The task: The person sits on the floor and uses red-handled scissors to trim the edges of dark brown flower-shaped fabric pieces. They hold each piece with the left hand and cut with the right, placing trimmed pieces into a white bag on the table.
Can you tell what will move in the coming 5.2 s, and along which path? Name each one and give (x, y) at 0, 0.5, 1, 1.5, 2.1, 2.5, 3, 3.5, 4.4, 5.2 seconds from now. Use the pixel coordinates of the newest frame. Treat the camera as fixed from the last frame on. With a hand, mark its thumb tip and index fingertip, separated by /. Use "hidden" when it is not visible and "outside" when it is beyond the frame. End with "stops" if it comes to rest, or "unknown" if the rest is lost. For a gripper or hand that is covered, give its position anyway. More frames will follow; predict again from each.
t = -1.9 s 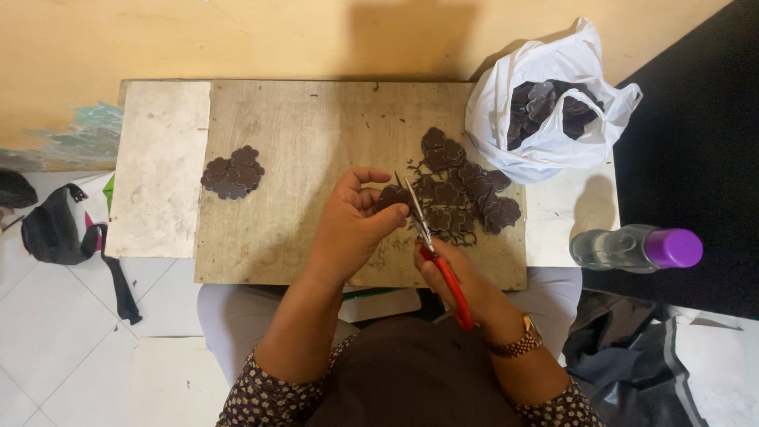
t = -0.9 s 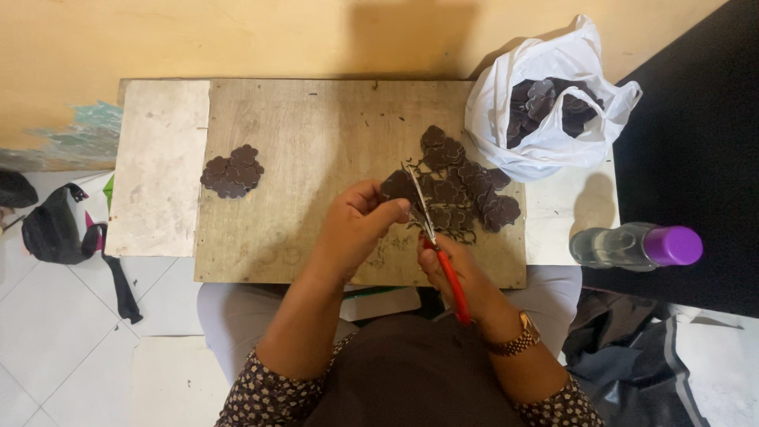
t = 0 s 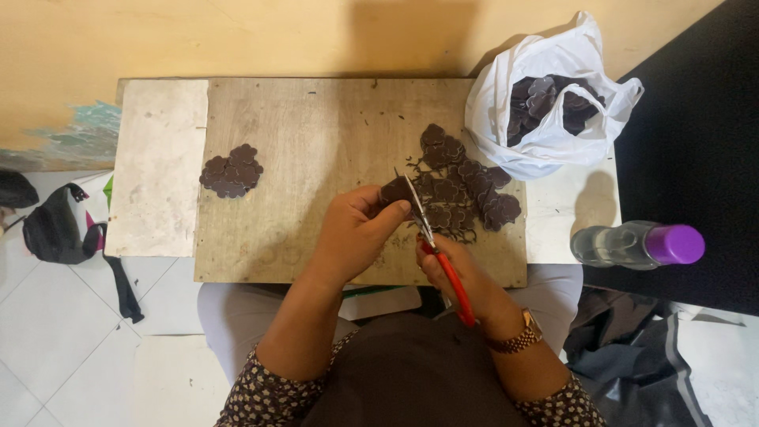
dark brown flower-shaped fabric piece: (397, 193) (400, 199) (397, 200) (395, 201) (400, 201) (402, 203) (412, 205) (408, 206) (418, 210) (418, 208)
left hand: (404, 205)/(412, 202) (407, 213)/(408, 218) (406, 213)/(412, 214) (403, 214)/(410, 215) (396, 205)/(398, 202) (405, 211)/(404, 206) (413, 210)/(414, 202) (412, 213)/(412, 207) (421, 217)/(418, 215) (423, 208)/(422, 203)
right hand: (425, 259)/(423, 266) (425, 270)/(417, 266) (427, 270)/(424, 271) (426, 269)/(426, 273) (425, 269)/(427, 272) (428, 272)/(418, 264) (438, 272)/(411, 243) (438, 274)/(419, 260) (438, 268)/(420, 261) (429, 256)/(419, 257)

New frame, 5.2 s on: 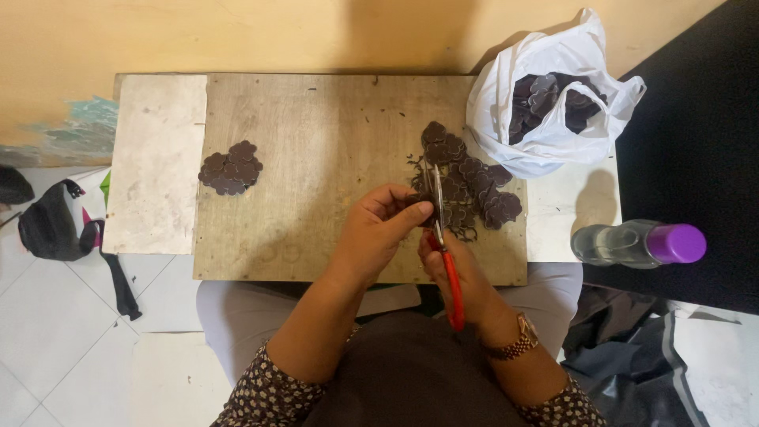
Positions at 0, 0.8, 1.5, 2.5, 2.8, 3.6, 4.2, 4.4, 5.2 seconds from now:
dark brown flower-shaped fabric piece: (420, 206) (424, 206) (413, 204) (400, 199) stops
left hand: (425, 206)/(424, 201) (428, 206)/(426, 202) (417, 202)/(419, 199) (407, 206)/(410, 200) (403, 203)/(405, 200) (405, 204)/(407, 201) (406, 205)/(408, 201) (404, 205)/(406, 202) (401, 211)/(389, 191)

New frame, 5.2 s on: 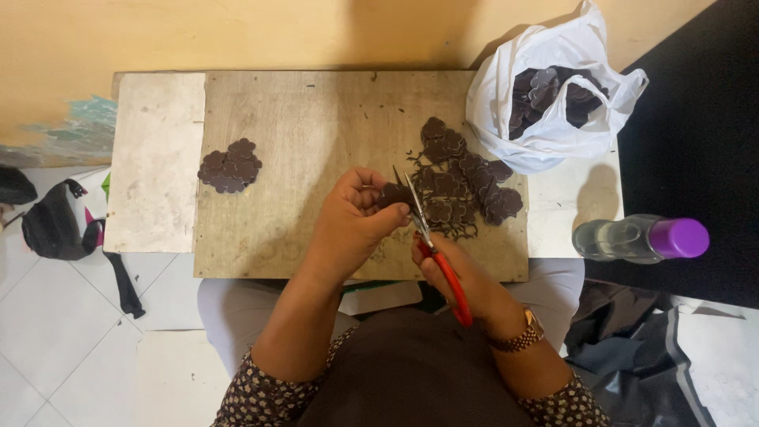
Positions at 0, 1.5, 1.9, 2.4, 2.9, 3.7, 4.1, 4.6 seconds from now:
dark brown flower-shaped fabric piece: (395, 197) (387, 202) (387, 202) (392, 197) (394, 200) (403, 205) (407, 203) (412, 213)
left hand: (400, 207)/(388, 187) (391, 212)/(375, 195) (389, 208)/(374, 195) (387, 208)/(374, 195) (394, 212)/(380, 194) (407, 215)/(408, 212) (408, 210)/(409, 203) (410, 208)/(410, 204)
right hand: (421, 262)/(417, 262) (418, 266)/(423, 274) (418, 264)/(423, 274) (420, 265)/(420, 276) (418, 267)/(420, 273) (432, 274)/(413, 270) (437, 270)/(412, 263) (438, 268)/(417, 263)

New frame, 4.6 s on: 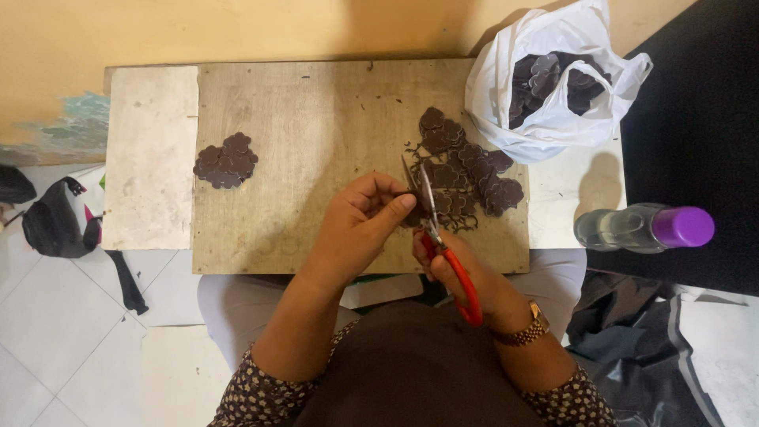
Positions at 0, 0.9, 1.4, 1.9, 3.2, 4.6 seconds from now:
left hand: (408, 201)/(409, 196) (399, 215)/(379, 176) (399, 211)/(380, 175) (413, 205)/(404, 190) (408, 205)/(409, 199) (396, 204)/(400, 200)
right hand: (438, 261)/(417, 256) (426, 281)/(424, 268) (436, 274)/(428, 269) (444, 268)/(417, 259) (427, 254)/(426, 259) (419, 256)/(426, 264)

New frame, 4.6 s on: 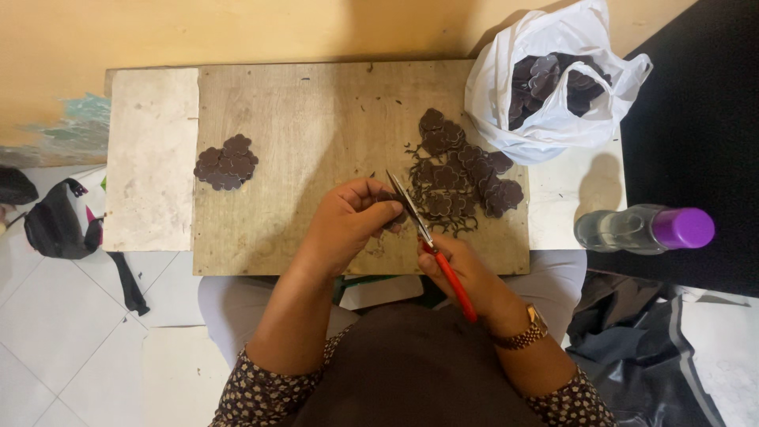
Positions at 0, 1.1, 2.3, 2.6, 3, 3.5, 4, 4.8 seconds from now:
dark brown flower-shaped fabric piece: (396, 208) (384, 196) (396, 187) (398, 187) (399, 187) (388, 184) (395, 186) (395, 186)
left hand: (395, 205)/(400, 202) (388, 202)/(384, 191) (400, 193)/(397, 187) (402, 192)/(399, 188) (403, 192)/(400, 187) (387, 190)/(389, 178) (397, 195)/(390, 172) (399, 195)/(389, 172)
right hand: (419, 257)/(426, 266) (423, 245)/(430, 267) (416, 249)/(411, 260) (416, 249)/(411, 258) (418, 243)/(414, 262) (407, 263)/(409, 262) (409, 266)/(407, 260) (417, 255)/(416, 264)

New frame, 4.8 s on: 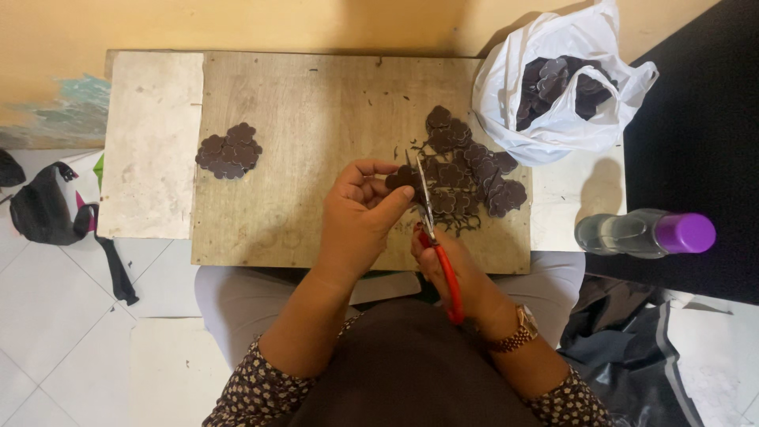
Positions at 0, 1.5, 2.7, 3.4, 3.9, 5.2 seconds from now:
dark brown flower-shaped fabric piece: (403, 181) (389, 193) (393, 200) (403, 201) (407, 200) (397, 201)
left hand: (407, 190)/(397, 167) (393, 203)/(375, 173) (398, 210)/(384, 180) (404, 208)/(399, 200) (408, 206)/(404, 201) (403, 210)/(391, 191)
right hand: (423, 251)/(420, 261) (417, 266)/(417, 266) (421, 275)/(421, 266) (427, 277)/(418, 266) stops

